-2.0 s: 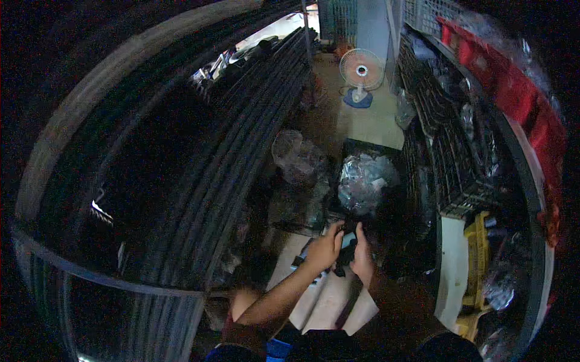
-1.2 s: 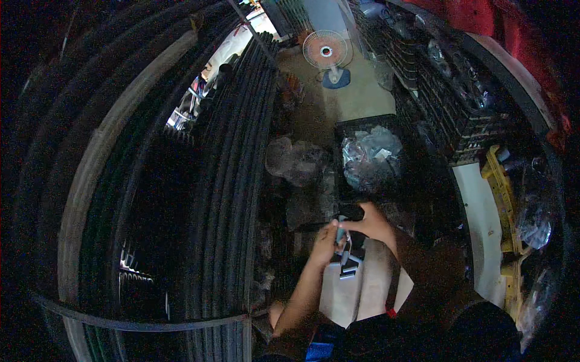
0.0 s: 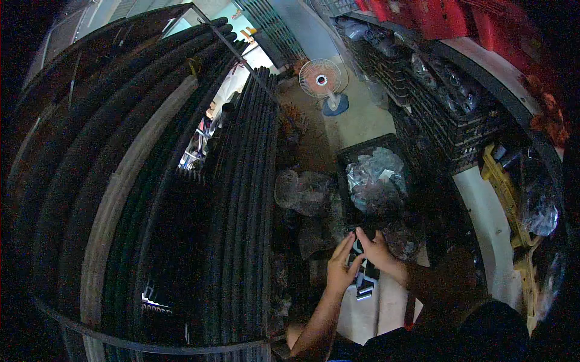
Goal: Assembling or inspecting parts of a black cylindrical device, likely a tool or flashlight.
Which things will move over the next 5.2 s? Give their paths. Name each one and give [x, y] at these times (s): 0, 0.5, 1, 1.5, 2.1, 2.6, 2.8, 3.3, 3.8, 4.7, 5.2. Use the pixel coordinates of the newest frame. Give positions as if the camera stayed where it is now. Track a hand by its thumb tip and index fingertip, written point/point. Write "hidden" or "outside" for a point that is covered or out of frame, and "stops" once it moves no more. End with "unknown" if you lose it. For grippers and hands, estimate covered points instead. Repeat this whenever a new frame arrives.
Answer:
grey-blue plastic pipe coupling: [357, 247] [365, 262] [368, 251] [356, 252] [372, 244] hidden hidden hidden hidden [325, 240] [338, 263]
black cloth rag: [365, 239] [371, 269] [376, 265] [368, 259] hidden hidden hidden hidden hidden [362, 246] [365, 237]
left hand: [364, 256]/[351, 233] [372, 270]/[357, 239] [371, 267]/[360, 242] [369, 264]/[355, 238] [383, 260]/[362, 226] [384, 226]/[382, 208] [388, 223]/[377, 201] [383, 227]/[374, 214] [367, 231]/[360, 224] [309, 240]/[319, 240] [336, 246]/[338, 236]
right hand: [359, 230]/[369, 233] [358, 239]/[350, 244] [372, 229]/[362, 239] [357, 241]/[353, 238] unknown

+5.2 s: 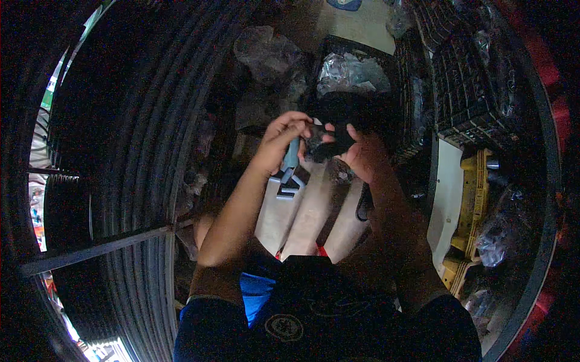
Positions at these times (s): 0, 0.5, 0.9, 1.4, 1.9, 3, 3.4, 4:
grey-blue plastic pipe coupling: [292, 152] [273, 149] [281, 151] [300, 153] [301, 147] [304, 160] [302, 158] [299, 150]
black cloth rag: [337, 136] [315, 139] [292, 181] [325, 143] [322, 168] [320, 178] [312, 178] [331, 169]
left hand: [300, 129]/[305, 118] [291, 134]/[291, 133] [301, 161]/[305, 132] [309, 168]/[315, 126] [310, 160]/[312, 120] [314, 175]/[322, 132] [311, 172]/[314, 125] [306, 157]/[307, 143]
right hand: [349, 133]/[334, 123] [330, 149]/[343, 132] [310, 152]/[311, 135] [326, 139]/[327, 125] [326, 140]/[330, 132] [315, 163]/[317, 156] [311, 165]/[306, 155] [326, 149]/[323, 136]

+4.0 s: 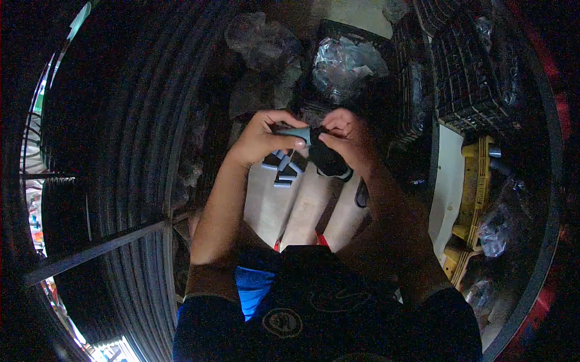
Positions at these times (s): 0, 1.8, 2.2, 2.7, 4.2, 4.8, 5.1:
grey-blue plastic pipe coupling: [294, 137] [325, 117] [322, 139] [325, 199] [381, 151] hidden hidden
black cloth rag: [327, 156] [314, 163] [318, 171] [344, 243] [249, 193] [255, 188] [286, 191]
left hand: [301, 144]/[302, 129] [295, 110]/[301, 100] [294, 116]/[295, 111] [268, 203]/[252, 177] [253, 176]/[233, 168] [267, 203]/[262, 194] [271, 200]/[262, 197]
right hand: [322, 135]/[319, 122] [338, 130]/[338, 114] [319, 145]/[314, 132] [311, 216]/[312, 198] [377, 160]/[381, 145] [344, 133]/[348, 128] [351, 140]/[355, 137]

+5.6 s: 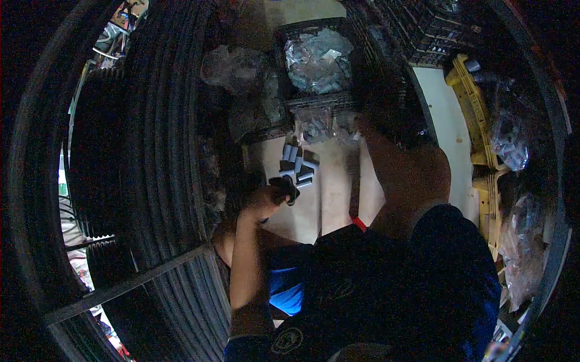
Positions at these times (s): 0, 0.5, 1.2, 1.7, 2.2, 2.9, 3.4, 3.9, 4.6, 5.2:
black cloth rag: [284, 190] [299, 194] [277, 212] [306, 173] [330, 200] [316, 187] [328, 206] [314, 182] [307, 201] [316, 204]
grey-blue plastic pipe coupling: [310, 165] [310, 165] [318, 161] [339, 150] [326, 164] [316, 169] [312, 164] [309, 150] [326, 148] [318, 160]
left hand: [289, 196]/[286, 194] [284, 198]/[280, 198] [285, 184]/[272, 164] [286, 169]/[280, 159] [303, 171]/[297, 162] [298, 183]/[297, 166] [298, 179]/[290, 173] [305, 171]/[303, 157] [289, 169]/[285, 161] [297, 170]/[298, 164]
right hand: [347, 118]/[350, 117] [320, 145]/[322, 145] [320, 164]/[323, 158] [341, 159]/[336, 143] [326, 175]/[325, 155] [316, 173]/[316, 159] [312, 166]/[315, 153] [314, 154]/[315, 145] [328, 150]/[324, 138] [322, 163]/[318, 149]

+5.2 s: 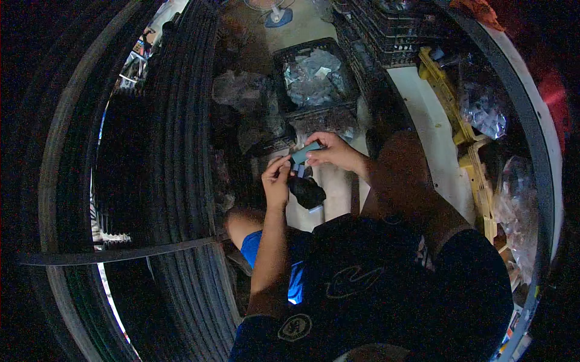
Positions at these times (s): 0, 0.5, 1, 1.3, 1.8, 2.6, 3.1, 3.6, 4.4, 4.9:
black cloth rag: [306, 191] [301, 188] [306, 189] [308, 191] [305, 183] [310, 185] [320, 127] [315, 170] [332, 156] [335, 161]
grey-blue plastic pipe coupling: [305, 153] [300, 155] [299, 155] [295, 156] [295, 158] [306, 165] [304, 168] [305, 174] [301, 167] [307, 168]
left hand: [289, 162]/[289, 157] [286, 163]/[280, 159] [295, 165]/[284, 149] [292, 163]/[278, 146] [297, 163]/[290, 153] [313, 171]/[305, 156] [313, 169]/[305, 154] [311, 176]/[307, 163] [309, 170]/[308, 161] [313, 175]/[310, 166]
right hand: [309, 155]/[306, 145] [310, 156]/[307, 145] [311, 149]/[310, 144] [309, 152]/[306, 149] [308, 151]/[306, 149] [304, 162]/[305, 159] [344, 93]/[338, 87] [331, 158]/[323, 133] [333, 153]/[322, 157] [329, 157]/[323, 139]

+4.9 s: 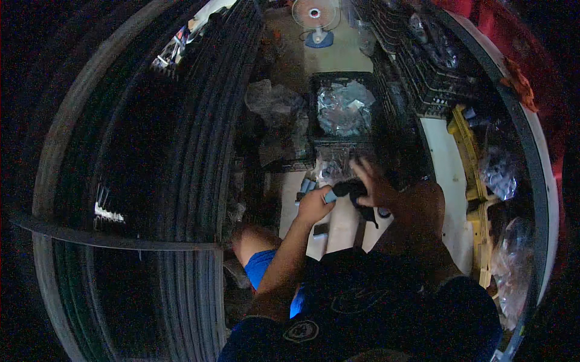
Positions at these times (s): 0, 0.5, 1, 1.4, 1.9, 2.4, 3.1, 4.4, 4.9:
black cloth rag: [357, 195] [358, 216] [357, 216] [352, 207] [350, 212] [357, 215] [314, 202] [359, 203] [343, 205]
grey-blue plastic pipe coupling: [329, 196] [335, 185] [340, 179] [342, 178] [338, 179] [339, 187] [343, 187] [341, 198] [321, 196]
left hand: [333, 204]/[332, 195] [326, 193]/[320, 182] [323, 187]/[319, 175] [325, 188]/[323, 178] [319, 185]/[312, 183] [305, 179]/[303, 171] [307, 178]/[308, 179] [344, 206]/[343, 188] [324, 201]/[323, 191]
right hand: [354, 191]/[353, 172] [344, 187]/[341, 179] [344, 184]/[341, 175] [349, 176]/[344, 173] [345, 182]/[343, 182] [343, 196]/[343, 185] [349, 194]/[350, 185] [344, 202]/[342, 196] [362, 214]/[371, 211]

